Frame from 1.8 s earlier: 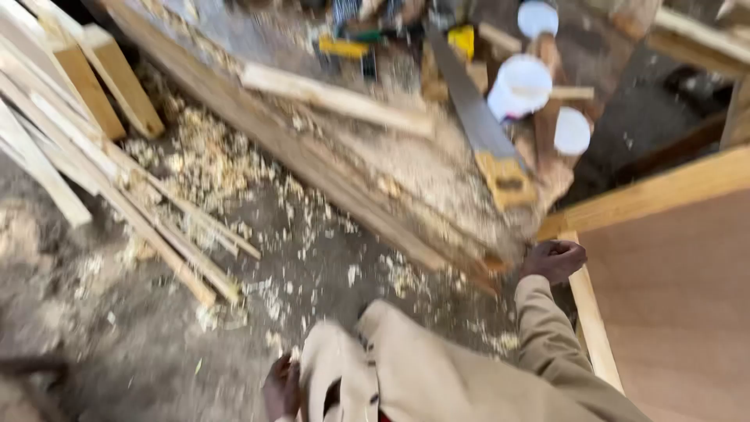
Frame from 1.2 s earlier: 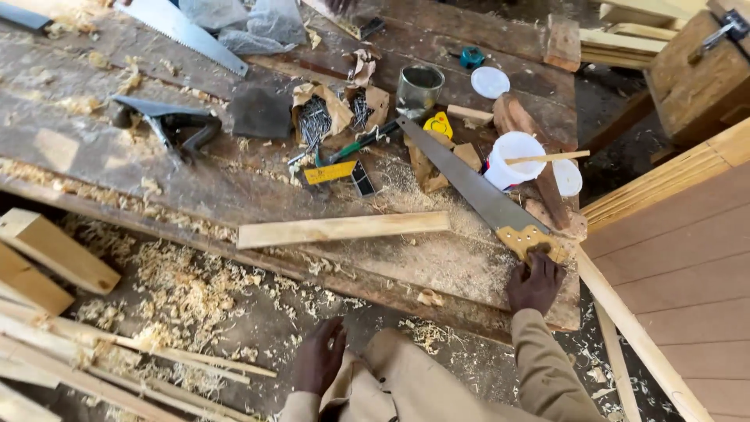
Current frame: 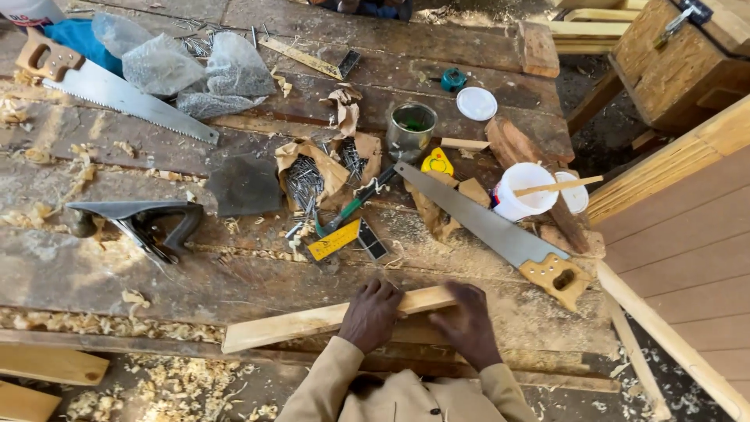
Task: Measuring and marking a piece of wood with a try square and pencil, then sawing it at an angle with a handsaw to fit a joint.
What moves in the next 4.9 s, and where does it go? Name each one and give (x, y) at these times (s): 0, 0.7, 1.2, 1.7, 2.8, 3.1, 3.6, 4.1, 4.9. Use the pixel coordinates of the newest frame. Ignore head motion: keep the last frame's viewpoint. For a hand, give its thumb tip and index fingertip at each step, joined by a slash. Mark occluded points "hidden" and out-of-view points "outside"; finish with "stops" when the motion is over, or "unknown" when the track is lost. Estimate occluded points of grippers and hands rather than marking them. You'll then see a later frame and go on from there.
pale wooden strip: (342, 316) (299, 294) (303, 293) (273, 292) (278, 305) (284, 300) (289, 299) (290, 293) (275, 286)
handsaw with light wooden handle: (495, 232) (495, 232) (495, 232) (495, 232) (495, 232) (495, 232) (403, 198) (385, 190) (385, 190)
left hand: (402, 315)/(398, 293) (368, 305)/(355, 295) (365, 318)/(365, 286) (349, 299)/(336, 285) (350, 317)/(347, 284) (352, 320)/(348, 285) (358, 316)/(353, 282) (352, 308)/(355, 284) (349, 277)/(332, 275)
right hand: (432, 317)/(444, 285) (392, 308)/(408, 288) (407, 299)/(423, 283) (393, 280)/(399, 277) (444, 257)/(449, 247) (537, 296)/(564, 277) (477, 256)/(482, 255) (515, 252)/(510, 230) (522, 263)/(524, 264)

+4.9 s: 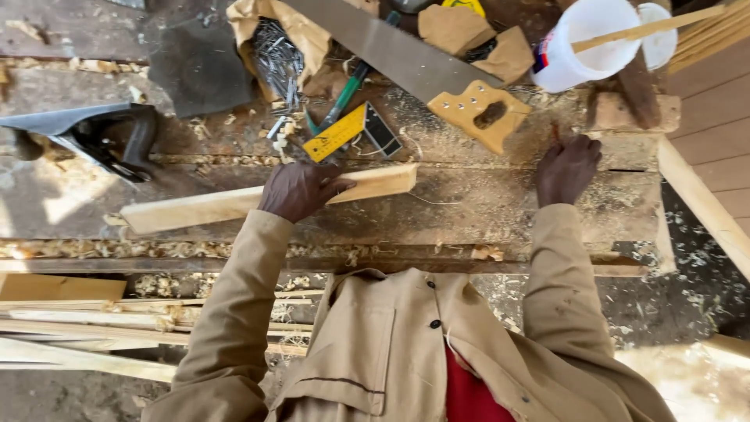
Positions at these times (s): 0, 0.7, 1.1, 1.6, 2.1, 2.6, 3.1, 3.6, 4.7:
pale wooden strip: (265, 200) (176, 197) (180, 211) (178, 199) (184, 204) (198, 218) (203, 218) (200, 219) (199, 226)
yellow and black try square: (349, 129) (365, 141) (479, 256) (437, 243) (422, 256) (358, 226) (324, 212) (325, 210) (333, 219)
red pencil: (555, 134) (399, 149) (499, 271) (461, 282) (440, 306) (376, 251) (377, 232) (343, 218) hidden
left hand: (350, 184)/(331, 181) (266, 213)/(258, 177) (260, 218)/(258, 195) (279, 212)/(281, 192) (286, 219)/(292, 200) (292, 225)/(306, 199) (313, 253)/(318, 207) (316, 256)/(321, 208) (293, 237)/(312, 196)
right hand: (566, 146)/(568, 148) (379, 158)/(401, 145) (465, 253)/(492, 250) (434, 264)/(451, 258) (423, 278)/(423, 277) (362, 248)/(363, 244) (372, 239)/(374, 233) (345, 224)/(345, 211) (328, 250)/(342, 254)

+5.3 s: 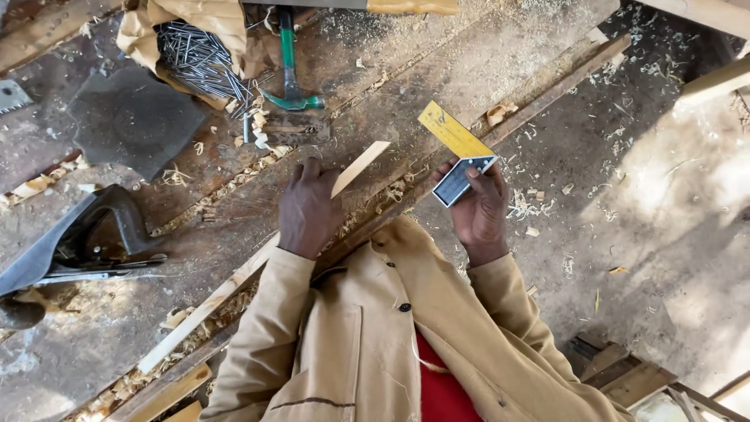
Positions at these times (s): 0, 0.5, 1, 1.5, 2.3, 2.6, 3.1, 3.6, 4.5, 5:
pale wooden strip: (265, 256) (264, 245) (264, 246) (260, 246) (262, 245) (263, 247) (257, 257) (251, 253) (259, 245) (266, 238)
yellow and black try square: (459, 147) (385, 166) (364, 170) (360, 168) (359, 167) (363, 169) (442, 146) (358, 163) (364, 150) (370, 151)
red pencil: hidden (425, 151) (434, 147) (384, 160) (399, 164) (404, 166) (464, 141) (392, 160) (409, 174) (411, 164)
left hand: (329, 198)/(337, 170) (349, 184)/(339, 162) (373, 213)/(361, 174) (374, 211)/(364, 183) (372, 216)/(364, 180) (375, 214)/(364, 179) (338, 193)/(343, 179) (360, 204)/(347, 178) (360, 194)/(355, 173) (354, 191)/(355, 181)
right hand: (469, 172)/(470, 154) (408, 181)/(412, 170) (420, 163)/(419, 152) (389, 167)/(377, 152) (423, 179)/(405, 171) (378, 200)/(395, 193) (447, 176)/(454, 159) (372, 209)/(378, 180) (402, 170)/(398, 166) (401, 158)/(399, 160)

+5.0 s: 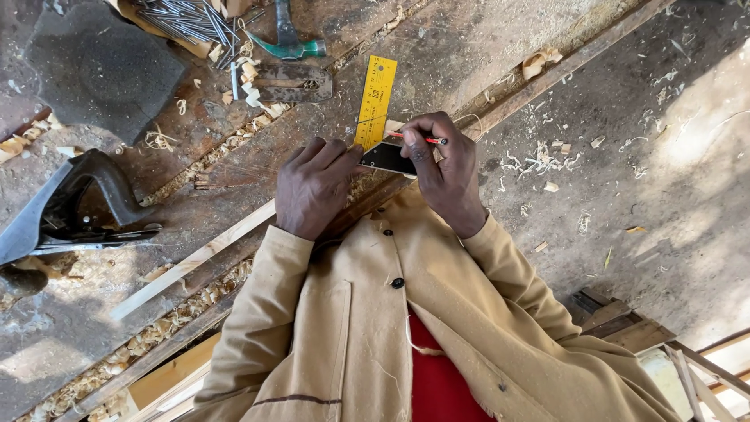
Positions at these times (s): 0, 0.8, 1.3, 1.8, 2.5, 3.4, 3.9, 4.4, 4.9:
pale wooden strip: (258, 218) (263, 215) (259, 214) (250, 218) (247, 218) (245, 226) (248, 226) (230, 236) (231, 236)
red pencil: (422, 138) (424, 119) (417, 126) (412, 120) (414, 105) (413, 142) (402, 154) (416, 136) (410, 126)
left hand: (355, 165)/(357, 154) (355, 161)/(357, 147) (361, 159)/(353, 148) (363, 160)/(351, 144) (359, 158)/(351, 144) (350, 162)/(349, 146) (363, 162)/(351, 147) (354, 165)/(342, 152) (345, 172)/(331, 135)
right hand: (411, 132)/(408, 132) (396, 173)/(415, 143) (410, 120)/(408, 115) (401, 112)/(401, 112) (403, 94)/(405, 95) (405, 141)/(397, 128) (391, 151)/(384, 149) (399, 141)/(393, 133) (381, 163)/(385, 151)

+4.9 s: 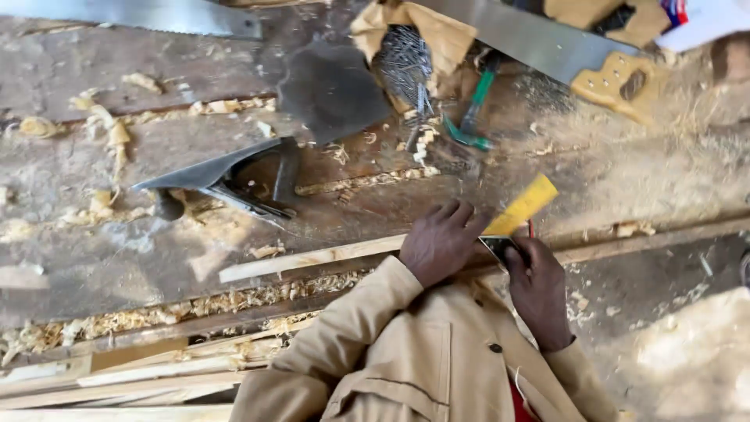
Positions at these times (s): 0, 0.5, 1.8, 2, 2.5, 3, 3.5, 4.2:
pale wooden strip: (357, 250) (341, 254) (388, 238) (526, 222) (521, 226) (532, 216) (544, 207) hidden
handsaw with light wooden handle: (539, 42) (539, 42) (692, 288) (662, 328) (593, 416) (592, 409) (599, 421) (652, 331)
yellow and black try square: (513, 218) (430, 112) (384, 96) stops
red pencil: (530, 230) hidden (420, 108) stops
left hand: (481, 243)/(486, 211) (460, 235)/(460, 219) (512, 229)/(520, 209) (512, 229)/(532, 207) (501, 223)/(519, 210) unknown
right hand: (512, 249)/(514, 241) (433, 137)/(433, 134) (594, 341)/(576, 343) (569, 374)/(550, 377) outside outside outside outside

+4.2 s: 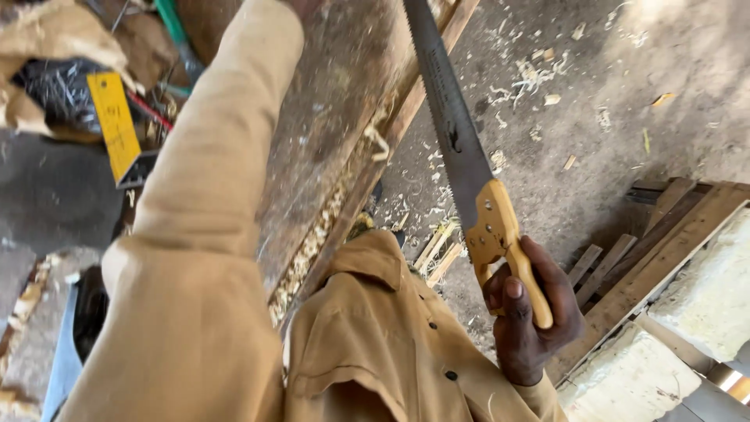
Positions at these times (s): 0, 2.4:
handsaw with light wooden handle: (457, 135) outside
left hand: (338, 7)/(328, 15) outside
right hand: (519, 276)/(528, 241) outside

